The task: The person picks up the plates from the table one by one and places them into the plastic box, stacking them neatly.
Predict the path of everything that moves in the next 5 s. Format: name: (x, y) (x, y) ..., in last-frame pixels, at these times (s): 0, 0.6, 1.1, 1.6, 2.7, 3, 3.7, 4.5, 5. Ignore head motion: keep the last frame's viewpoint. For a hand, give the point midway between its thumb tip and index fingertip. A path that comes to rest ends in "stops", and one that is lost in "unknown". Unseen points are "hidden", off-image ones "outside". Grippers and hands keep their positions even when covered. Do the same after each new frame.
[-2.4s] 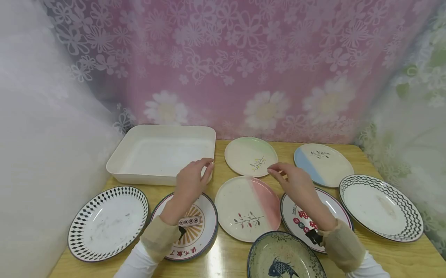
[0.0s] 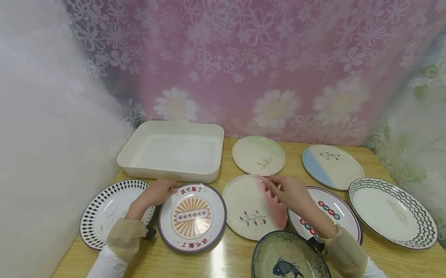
white plate with orange sunburst and red characters: (192, 216) (200, 209) (209, 207) (211, 206) (201, 148) (197, 145) (191, 150) stops
left hand: (182, 191) (183, 187) (188, 187) (190, 187) (178, 174) (176, 175) (177, 182) (183, 186) (183, 187)
right hand: (269, 186) (255, 185) (243, 189) (245, 189) (234, 145) (226, 143) (217, 146) (214, 151) (212, 152)

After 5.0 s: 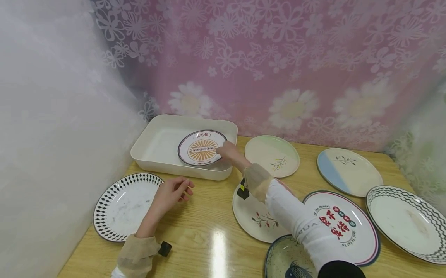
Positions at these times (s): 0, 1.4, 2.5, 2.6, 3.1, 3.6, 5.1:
white plate with black diamond rim: (130, 207) (130, 207) (130, 207) (130, 207) (130, 207) hidden (167, 211)
left hand: (196, 184) (190, 179) (150, 161) (145, 163) (130, 176) unknown
right hand: (225, 150) (232, 147) (264, 169) (265, 171) (263, 178) (262, 185) (258, 189)

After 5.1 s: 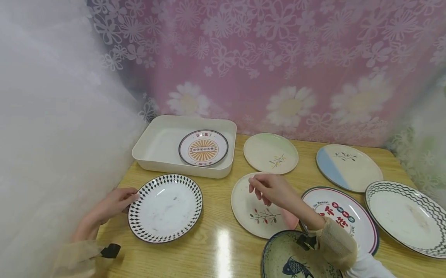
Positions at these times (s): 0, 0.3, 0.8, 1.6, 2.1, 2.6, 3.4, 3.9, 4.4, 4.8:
white plate with black diamond rim: (165, 208) (186, 202) (220, 187) (232, 183) (231, 175) (223, 150) (205, 140) (203, 145) stops
left hand: (148, 199) (165, 192) (196, 174) (207, 171) (205, 163) (194, 152) (193, 161) (197, 169) stops
right hand: (254, 186) (251, 184) (261, 173) (267, 176) (267, 168) (258, 149) (233, 139) (228, 144) stops

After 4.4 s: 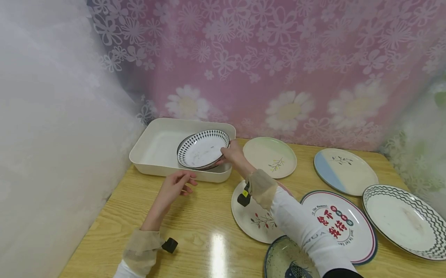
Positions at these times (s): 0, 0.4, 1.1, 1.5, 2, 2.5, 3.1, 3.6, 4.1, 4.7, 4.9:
white plate with black diamond rim: (203, 149) (202, 148) (200, 150) (201, 149) (220, 146) stops
left hand: (198, 175) (199, 176) (200, 177) (200, 178) (203, 178) (213, 178) (228, 185) (238, 197) (239, 195) (238, 189) (239, 187)
right hand: (227, 147) (229, 147) (230, 150) (227, 154) (229, 141) (253, 131) (291, 142) (303, 160) (306, 171) (305, 178) (306, 180)

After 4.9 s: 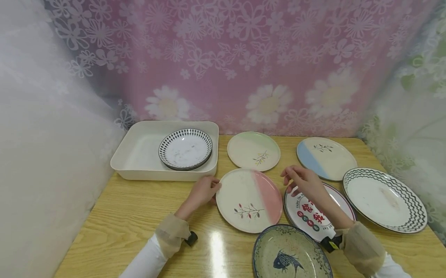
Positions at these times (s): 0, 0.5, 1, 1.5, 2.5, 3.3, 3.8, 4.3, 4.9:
cream and pink plate with sprig: (249, 201) (249, 200) (247, 197) (245, 187) (197, 146) (183, 147) stops
left hand: (225, 184) (227, 183) (226, 182) (221, 175) (173, 150) (161, 150) stops
right hand: (288, 172) (287, 176) (284, 181) (283, 179) (277, 177) (278, 180) stops

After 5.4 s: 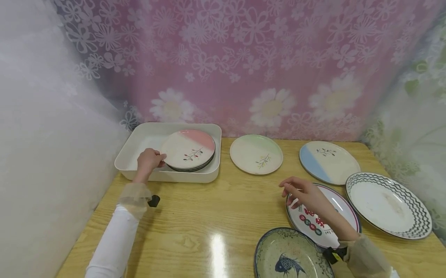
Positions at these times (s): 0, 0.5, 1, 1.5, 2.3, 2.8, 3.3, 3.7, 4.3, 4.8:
cream and green plate with sprig: (256, 154) (256, 154) (256, 154) (256, 154) (255, 155) (256, 156) (258, 156) (260, 155) (248, 172) (241, 169)
left hand: (169, 156) (170, 143) (206, 142) (228, 165) (232, 174) (232, 177) (229, 174) (227, 160) (223, 171) (214, 168)
right hand: (286, 185) (293, 171) (291, 148) (286, 155) (285, 160) (284, 162) unknown

